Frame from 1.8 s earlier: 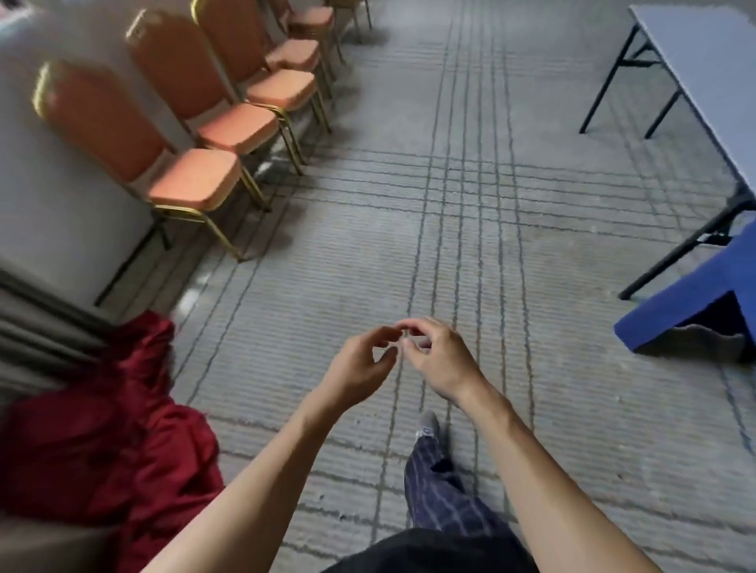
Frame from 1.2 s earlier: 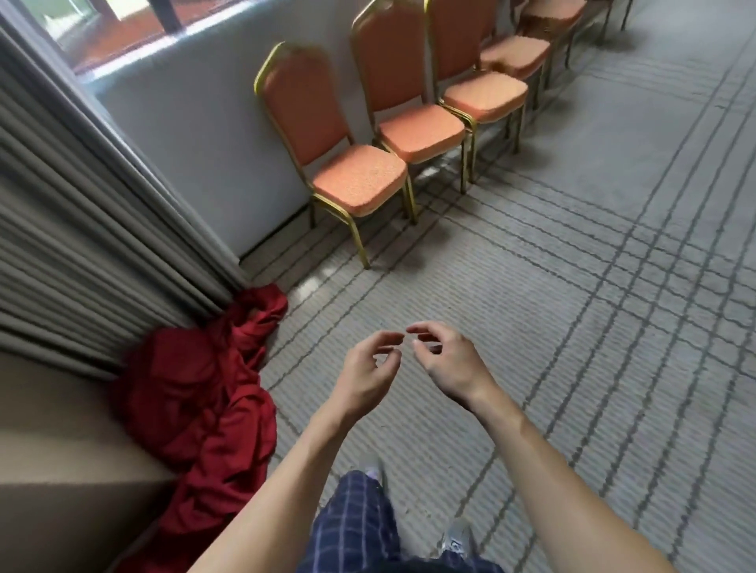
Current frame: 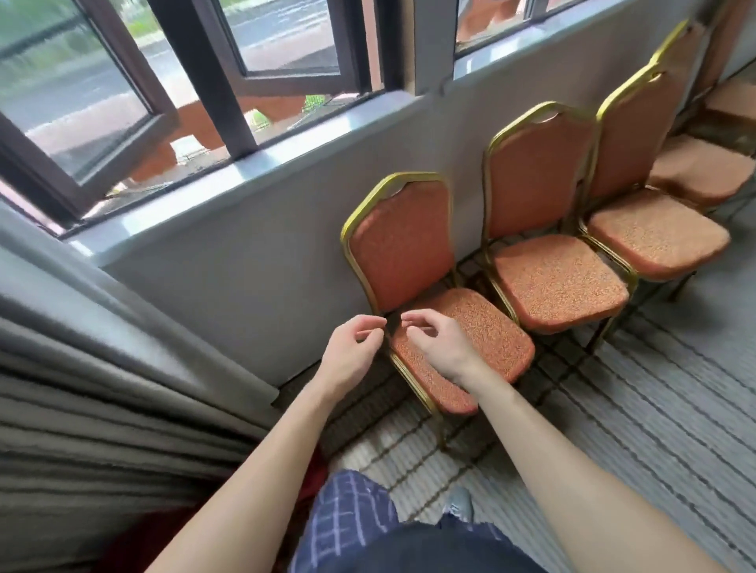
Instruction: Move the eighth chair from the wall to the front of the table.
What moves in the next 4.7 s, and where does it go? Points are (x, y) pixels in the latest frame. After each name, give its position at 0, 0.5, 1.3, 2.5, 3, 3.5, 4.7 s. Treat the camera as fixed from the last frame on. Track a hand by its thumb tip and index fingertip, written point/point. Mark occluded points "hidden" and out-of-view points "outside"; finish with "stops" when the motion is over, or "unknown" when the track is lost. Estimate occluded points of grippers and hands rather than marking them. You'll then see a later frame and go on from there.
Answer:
orange banquet chair with gold frame: (431, 295) (431, 295) (436, 302) (485, 360) (508, 397) (515, 440) outside
left hand: (379, 334)/(388, 324) (366, 199)/(375, 192) (370, 191)/(390, 179) (551, 248)/(544, 247) (663, 365)/(646, 357) (676, 423)/(685, 415) outside
right hand: (408, 331)/(398, 321) (371, 198)/(371, 195) (379, 195)/(383, 198) (504, 255)/(517, 270) (615, 362)/(639, 383) (623, 438)/(628, 448) outside

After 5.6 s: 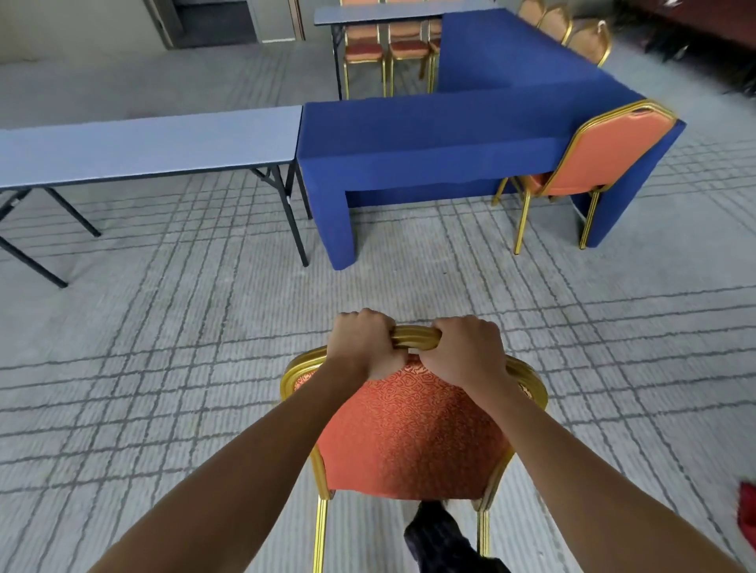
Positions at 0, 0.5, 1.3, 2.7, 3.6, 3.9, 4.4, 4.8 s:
orange banquet chair with gold frame: (411, 437) (462, 259) (497, 141) (526, 95) (529, 115) (528, 128) (528, 145) (532, 142)
left hand: (403, 346)/(383, 345) (454, 203)/(440, 202) (494, 104)/(486, 105) (517, 92)/(514, 83) (525, 120)/(521, 124) (531, 137)/(533, 138) (532, 160)/(535, 159) (533, 162)/(534, 159)
right hand: (422, 340)/(445, 350) (470, 203)/(485, 205) (508, 102)/(515, 105) (530, 90)/(534, 87) (532, 114)/(530, 118) (535, 132)/(525, 133) (541, 159)/(527, 151) (545, 157)/(530, 147)

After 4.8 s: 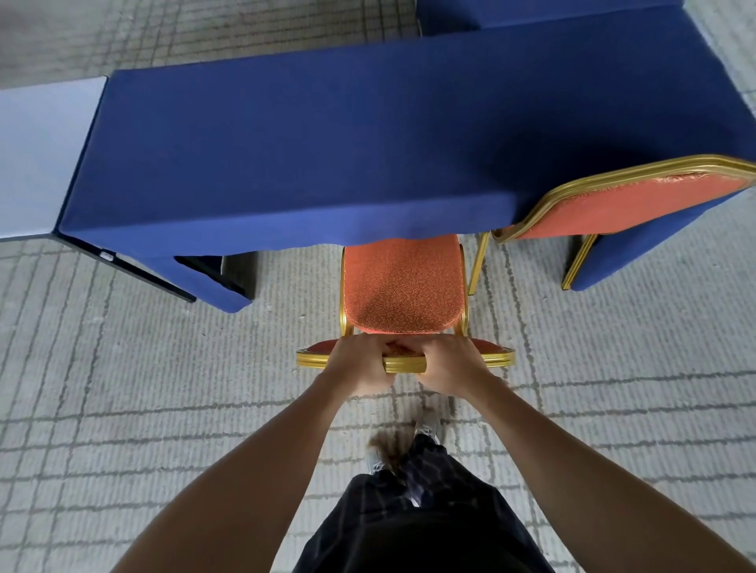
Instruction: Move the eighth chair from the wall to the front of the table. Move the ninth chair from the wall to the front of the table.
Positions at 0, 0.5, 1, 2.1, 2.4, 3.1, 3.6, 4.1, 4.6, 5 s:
orange banquet chair with gold frame: (404, 310) (404, 306) (402, 302) (411, 282) (412, 261) (419, 235) (425, 230) (425, 230) (425, 230) hidden
left hand: (391, 369)/(405, 346) (382, 375)/(389, 358) (352, 338)/(337, 370) (388, 284)/(388, 276) (389, 235)/(391, 231) (398, 184)/(397, 185) (390, 184)/(396, 196) (305, 271)/(311, 267) outside outside
right hand: (416, 363)/(388, 337) (391, 382)/(402, 377) (422, 354)/(487, 371) (443, 277)/(444, 278) (442, 228)/(438, 227) (445, 177)/(444, 179) (432, 187)/(427, 195) (337, 246)/(327, 252) outside outside

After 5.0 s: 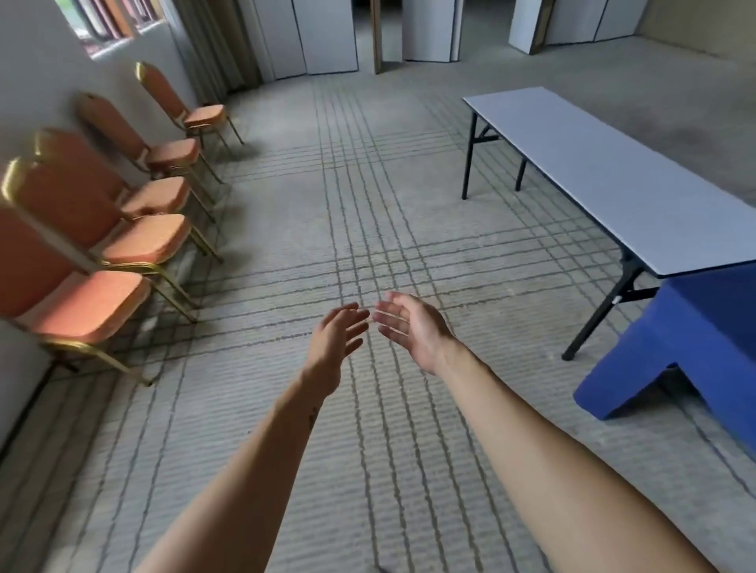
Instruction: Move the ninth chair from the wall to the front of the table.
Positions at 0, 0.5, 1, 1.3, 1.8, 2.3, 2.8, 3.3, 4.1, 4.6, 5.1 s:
orange banquet chair with gold frame: (53, 289) (53, 289) (53, 289) (53, 289) (53, 289) (53, 289) (53, 289) (53, 289) (55, 285) (61, 289) (76, 292)
left hand: (354, 313)/(362, 307) (223, 275)/(229, 271) (133, 236)/(138, 236) (66, 236)/(70, 235) outside outside outside outside outside outside outside
right hand: (392, 299)/(384, 296) (253, 256)/(245, 256) (158, 216)/(151, 222) (90, 216)/(84, 224) outside outside outside outside outside outside outside

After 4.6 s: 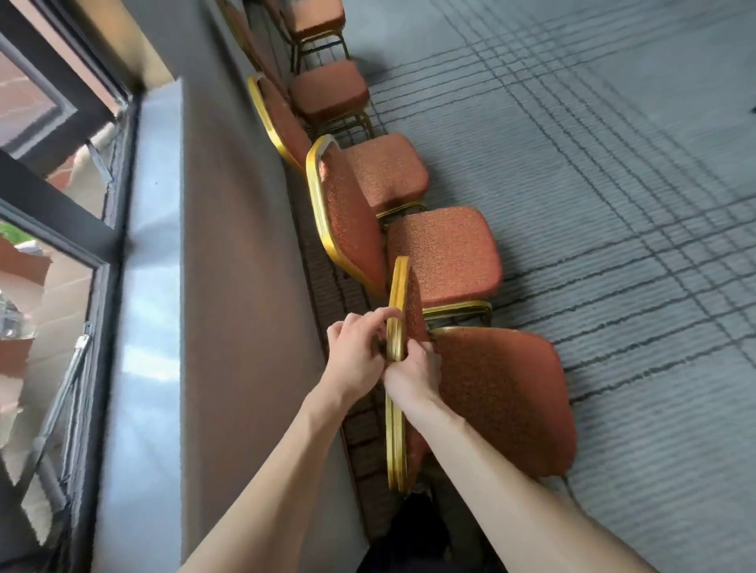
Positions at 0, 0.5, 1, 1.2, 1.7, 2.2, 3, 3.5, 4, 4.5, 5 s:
orange banquet chair with gold frame: (467, 390) (512, 398) (536, 399) (551, 398) (608, 417) outside outside outside outside outside outside
left hand: (365, 355)/(401, 317) (531, 324)/(562, 305) (684, 309)/(694, 301) (740, 314)/(739, 312) outside outside outside outside outside unknown
right hand: (386, 359)/(389, 353) (538, 351)/(542, 355) (701, 363)/(701, 378) outside outside outside outside outside unknown

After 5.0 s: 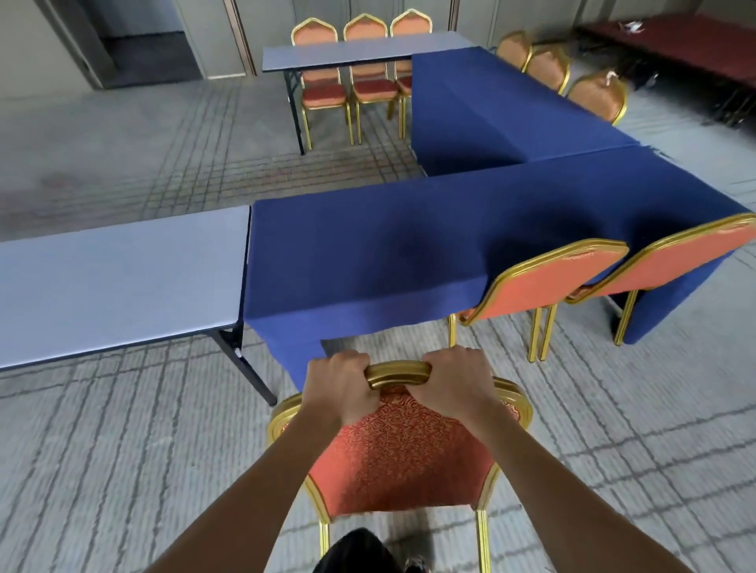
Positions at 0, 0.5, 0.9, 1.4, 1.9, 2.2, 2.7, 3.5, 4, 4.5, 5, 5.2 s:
orange banquet chair with gold frame: (402, 455) (410, 346) (408, 305) (416, 331) (420, 348) (415, 345) (400, 335) (389, 314) stops
left hand: (372, 384)/(363, 378) (390, 266)/(384, 266) (388, 236)/(383, 231) (396, 290)/(397, 279) (407, 310)/(406, 299) (401, 305)/(399, 299) (388, 302)/(388, 299) (373, 276)/(370, 282) (380, 288)/(373, 285) (398, 301)/(382, 279) (283, 451)/(261, 440) outside
right hand: (405, 373)/(436, 382) (416, 260)/(438, 265) (414, 227)/(433, 232) (429, 273)/(442, 272) (433, 301)/(447, 301) (427, 300)/(445, 295) (416, 305)/(430, 296) (400, 283)/(411, 280) (399, 284)/(410, 282) (399, 299)/(390, 277) (295, 433)/(265, 423) outside

